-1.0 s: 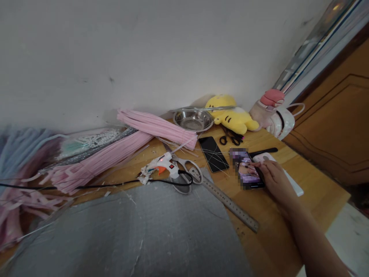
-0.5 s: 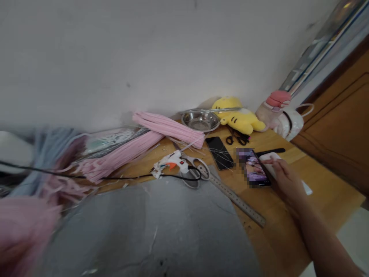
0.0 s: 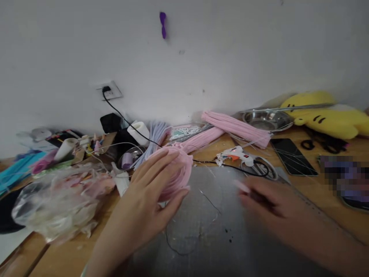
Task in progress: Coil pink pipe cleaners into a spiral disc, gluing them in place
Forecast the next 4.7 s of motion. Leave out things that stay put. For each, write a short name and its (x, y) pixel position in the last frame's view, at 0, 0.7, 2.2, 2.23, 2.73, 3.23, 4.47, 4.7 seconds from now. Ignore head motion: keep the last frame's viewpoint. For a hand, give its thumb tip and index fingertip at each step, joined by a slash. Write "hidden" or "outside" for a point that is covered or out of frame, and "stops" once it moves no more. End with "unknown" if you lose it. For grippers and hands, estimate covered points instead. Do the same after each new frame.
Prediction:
pink pipe cleaner spiral disc: (171, 173) (173, 177) (170, 176) (170, 177) (171, 176) (166, 169) (168, 166) (169, 165)
white hot glue gun: (238, 155) (238, 155) (258, 155) (258, 157) (252, 166) (245, 154) (231, 148) (235, 156)
single pink pipe cleaner: (254, 194) (224, 190) (256, 217) stops
left hand: (183, 187)/(186, 162) (184, 193)/(189, 162) (184, 194)/(171, 156) (184, 194)/(171, 156) (182, 192)/(174, 170) (177, 187)/(176, 192) (179, 189)/(179, 200) (178, 189)/(178, 203)
right hand: (238, 195)/(247, 208) (212, 186)/(208, 196) (239, 172)/(254, 170) (239, 174)/(251, 172) (237, 185)/(242, 187) (232, 173)/(254, 180) (220, 170)/(236, 170) (228, 176)/(246, 176)

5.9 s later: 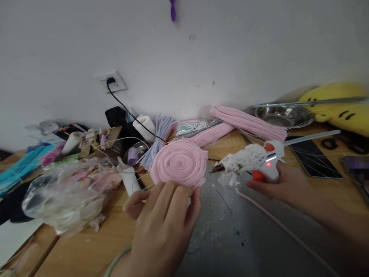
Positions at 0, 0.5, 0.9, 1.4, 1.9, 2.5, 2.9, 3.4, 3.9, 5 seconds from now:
single pink pipe cleaner: (284, 228) (284, 228) (284, 228) (315, 256) (312, 244) hidden hidden (226, 151) (225, 151) (206, 160)
left hand: (192, 189)/(190, 207) (193, 192)/(190, 205) (193, 190)/(191, 201) (191, 190)/(191, 203) (192, 189)/(191, 202) (192, 188)/(191, 202) (193, 187)/(193, 200) stops
right hand: (246, 179)/(263, 180) (249, 152)/(259, 168) (253, 182)/(265, 193) (247, 191)/(243, 201) (248, 175)/(251, 192) (250, 176)/(239, 181) (224, 165)/(221, 172) (216, 170)/(215, 174) (214, 172)/(213, 176) (213, 174)/(209, 173)

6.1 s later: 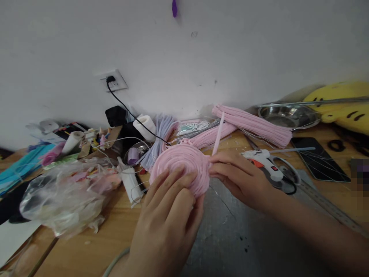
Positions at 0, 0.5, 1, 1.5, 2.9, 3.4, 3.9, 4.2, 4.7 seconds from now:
single pink pipe cleaner: (217, 144) (214, 151) (211, 152) (218, 154) (230, 138) (235, 138) stops
left hand: (196, 195)/(196, 203) (198, 194)/(197, 206) (197, 193)/(197, 205) (199, 196)/(198, 211) (197, 196)/(197, 210) (197, 195)/(196, 211) (198, 195)/(195, 209) (198, 193)/(196, 206) (201, 194)/(204, 188)
right hand: (218, 175)/(207, 175) (208, 162)/(218, 158) (206, 158)/(209, 165) (207, 165)/(228, 179) (214, 170)/(218, 185) (216, 169)/(217, 183) (217, 169)/(219, 183) (215, 171)/(217, 182) (214, 170)/(218, 182)

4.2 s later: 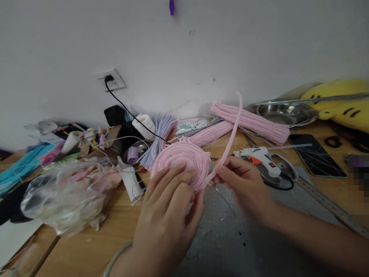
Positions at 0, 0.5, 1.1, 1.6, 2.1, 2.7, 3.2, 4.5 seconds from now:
pink pipe cleaner spiral disc: (181, 167) (182, 168) (183, 171) (182, 176) (183, 171) (181, 166) (182, 163) (190, 159)
single pink pipe cleaner: (233, 135) (232, 136) (228, 137) (227, 140) (228, 138) (230, 136) (235, 134) (276, 150)
left hand: (197, 189)/(195, 200) (200, 189)/(203, 183) (171, 175)/(182, 153) (171, 189)/(195, 163) outside/(196, 217) (185, 216)/(192, 224) (189, 203)/(194, 205) (185, 188)/(184, 195)
right hand: (213, 167)/(215, 177) (212, 165)/(216, 178) (210, 165)/(216, 175) (210, 170)/(214, 180) (211, 170)/(215, 179) (212, 167)/(214, 177) (215, 163)/(216, 172) (220, 181)/(219, 190)

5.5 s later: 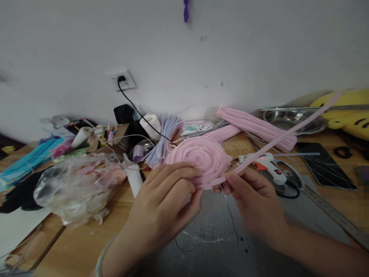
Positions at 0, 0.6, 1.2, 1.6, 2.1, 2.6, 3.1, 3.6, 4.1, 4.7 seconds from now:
single pink pipe cleaner: (274, 143) (274, 154) (286, 181) (288, 184) (287, 188) (288, 187) (290, 188) (290, 187) (290, 187) (291, 183)
left hand: (196, 186)/(194, 197) (197, 189)/(196, 200) (197, 191)/(194, 202) (197, 190)/(195, 202) (199, 192)/(196, 203) (197, 192)/(198, 199) (200, 190)/(198, 201) (202, 191)/(197, 203) (200, 190)/(202, 196) (203, 192)/(204, 194)
right hand: (227, 174)/(228, 189) (218, 181)/(224, 190) (220, 188)/(223, 190) (221, 186)/(224, 191) (218, 189)/(224, 193) (219, 188)/(224, 193) (222, 190)/(226, 195) stops

